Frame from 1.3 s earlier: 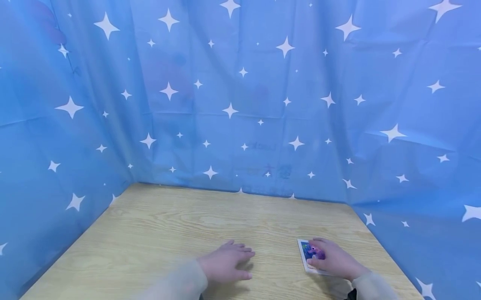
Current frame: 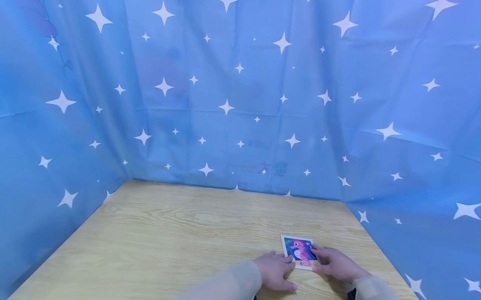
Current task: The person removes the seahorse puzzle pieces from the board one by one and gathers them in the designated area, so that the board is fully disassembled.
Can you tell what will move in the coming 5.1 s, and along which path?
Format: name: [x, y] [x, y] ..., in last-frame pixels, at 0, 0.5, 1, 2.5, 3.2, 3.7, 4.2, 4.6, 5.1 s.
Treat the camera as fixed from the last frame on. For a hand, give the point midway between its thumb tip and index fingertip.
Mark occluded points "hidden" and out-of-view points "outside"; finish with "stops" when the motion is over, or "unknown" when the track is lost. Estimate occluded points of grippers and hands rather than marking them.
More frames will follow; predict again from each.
seahorse puzzle board: [300, 253] [280, 250] [256, 248] [235, 252] stops
blue and green puzzle piece: [290, 242] [269, 240] [246, 238] [224, 242] stops
pink seahorse head puzzle piece: [298, 244] [278, 241] [255, 240] [234, 243] [232, 243] hidden hidden hidden hidden
dark blue starry puzzle piece: [307, 245] [287, 241] [264, 240] [243, 244] hidden hidden hidden hidden hidden
left hand: [303, 278] [281, 274] [253, 272] [239, 276] [238, 276] [238, 277] [234, 278] stops
right hand: [316, 259] [295, 256] [272, 255] [251, 262] [237, 240] [230, 240] stops

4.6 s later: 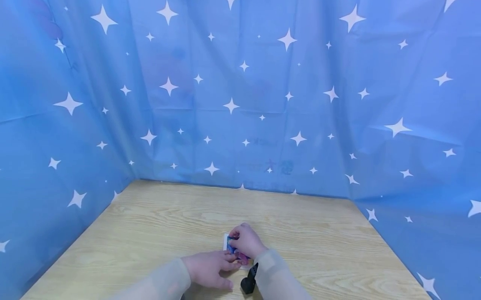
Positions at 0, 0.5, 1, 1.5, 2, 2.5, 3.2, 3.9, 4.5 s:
blue and green puzzle piece: [231, 240] [230, 239] [231, 238] [230, 238] [231, 238] [231, 238] [231, 238] [233, 237] [247, 234]
right hand: [235, 242] [235, 242] [235, 242] [234, 242] [234, 241] [235, 240] [236, 236] [240, 234] [254, 232]

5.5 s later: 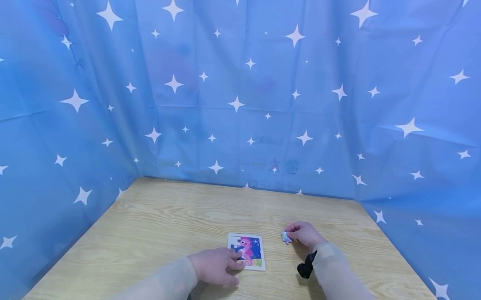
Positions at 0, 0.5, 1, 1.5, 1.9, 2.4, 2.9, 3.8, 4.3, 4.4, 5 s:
right hand: [292, 235] [295, 233] [295, 232] [290, 228] [278, 226] [257, 228] [245, 237] stops

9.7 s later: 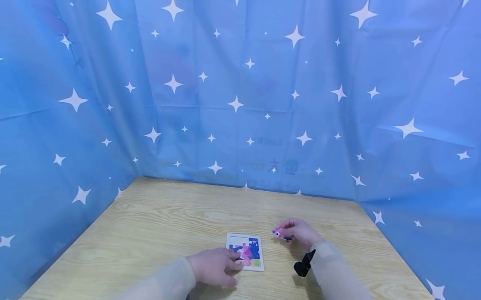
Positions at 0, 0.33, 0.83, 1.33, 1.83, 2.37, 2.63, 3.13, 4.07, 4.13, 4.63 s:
pink seahorse head puzzle piece: [279, 233] [292, 235] [301, 237] stops
right hand: [285, 231] [299, 233] [307, 236] [308, 236] [301, 230] [264, 231] [255, 240] [255, 246] [255, 243] stops

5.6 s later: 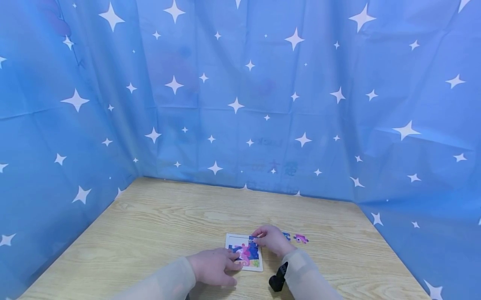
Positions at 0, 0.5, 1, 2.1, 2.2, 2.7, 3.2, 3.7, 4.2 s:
dark blue starry puzzle piece: [253, 241] [269, 236] [305, 237] [319, 242] stops
right hand: [259, 239] [275, 233] [312, 235] [326, 240] [326, 240] [324, 236] [291, 227] [250, 236] [240, 247]

